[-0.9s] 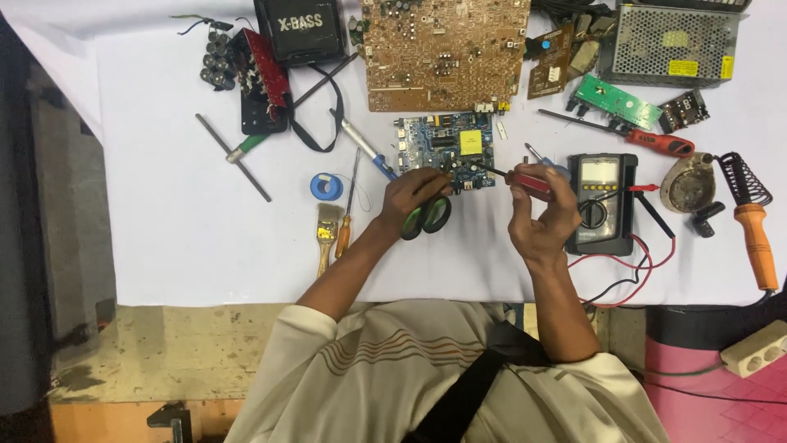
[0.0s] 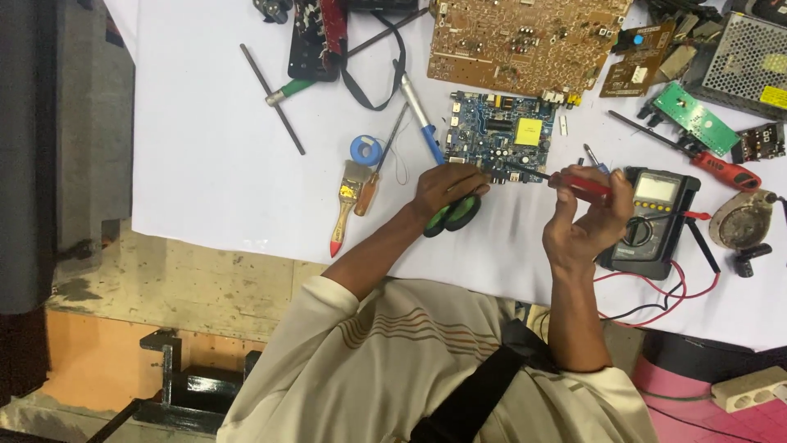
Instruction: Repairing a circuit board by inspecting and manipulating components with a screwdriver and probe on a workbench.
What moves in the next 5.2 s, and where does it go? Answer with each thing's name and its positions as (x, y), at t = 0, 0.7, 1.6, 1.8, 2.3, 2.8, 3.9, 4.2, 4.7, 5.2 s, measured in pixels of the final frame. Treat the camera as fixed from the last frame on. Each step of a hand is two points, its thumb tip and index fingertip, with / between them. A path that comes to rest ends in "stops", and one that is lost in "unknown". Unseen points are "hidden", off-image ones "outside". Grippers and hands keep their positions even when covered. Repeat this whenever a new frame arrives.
red-handled screwdriver: (571, 183) (551, 178) (570, 182) (572, 183) (570, 182) (564, 164) (566, 168) (565, 172) (589, 187) (580, 181)
green and black scissors: (454, 210) (453, 199) (452, 197) (453, 199) (452, 199) (444, 197) (458, 196) stops
left hand: (481, 193)/(488, 174) (481, 193)/(477, 169) (483, 175)/(488, 172) (487, 177)/(490, 175) (487, 174)/(490, 175) (482, 170)/(483, 165) (489, 167)/(497, 163) (493, 167)/(499, 164) (490, 167)/(492, 158) (490, 168)/(494, 159)
right hand: (564, 187)/(615, 171) (549, 183)/(594, 166) (560, 183)/(605, 169) (560, 186)/(604, 170) (557, 183)/(601, 167) (556, 169)/(597, 150) (557, 171)/(590, 157) (557, 175)/(589, 165) (584, 191)/(622, 182) (575, 183)/(611, 173)

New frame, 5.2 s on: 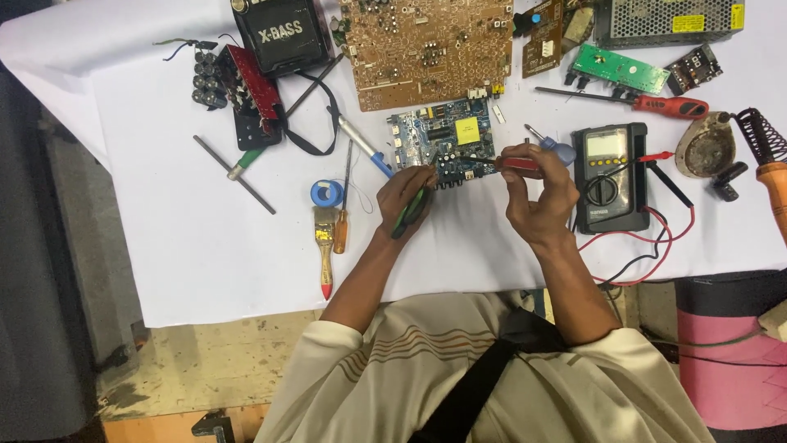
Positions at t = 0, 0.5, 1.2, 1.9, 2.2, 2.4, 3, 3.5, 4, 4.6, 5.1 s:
red-handled screwdriver: (508, 162) (511, 159) (481, 149) (472, 131) (456, 133) (458, 138) (454, 139) (453, 137) (456, 141) (455, 139) (451, 133)
green and black scissors: (412, 208) (407, 219) (405, 208) (404, 212) (406, 206) (394, 196) (397, 195) (400, 195) stops
left hand: (429, 174)/(430, 165) (437, 184)/(435, 183) (426, 177)/(428, 175) (427, 176)/(428, 172) (425, 176)/(425, 171) (416, 168)/(413, 164) (418, 165)/(417, 165) (418, 164)/(418, 162) stops
right hand: (506, 166)/(530, 147) (511, 163)/(536, 142) (478, 154)/(499, 127) (466, 129)/(492, 89) (463, 132)/(474, 93) (468, 136)/(476, 93) (453, 139)/(462, 100) (450, 138)/(461, 100) (450, 141)/(460, 97) (449, 138)/(460, 103) (456, 134)/(464, 93)

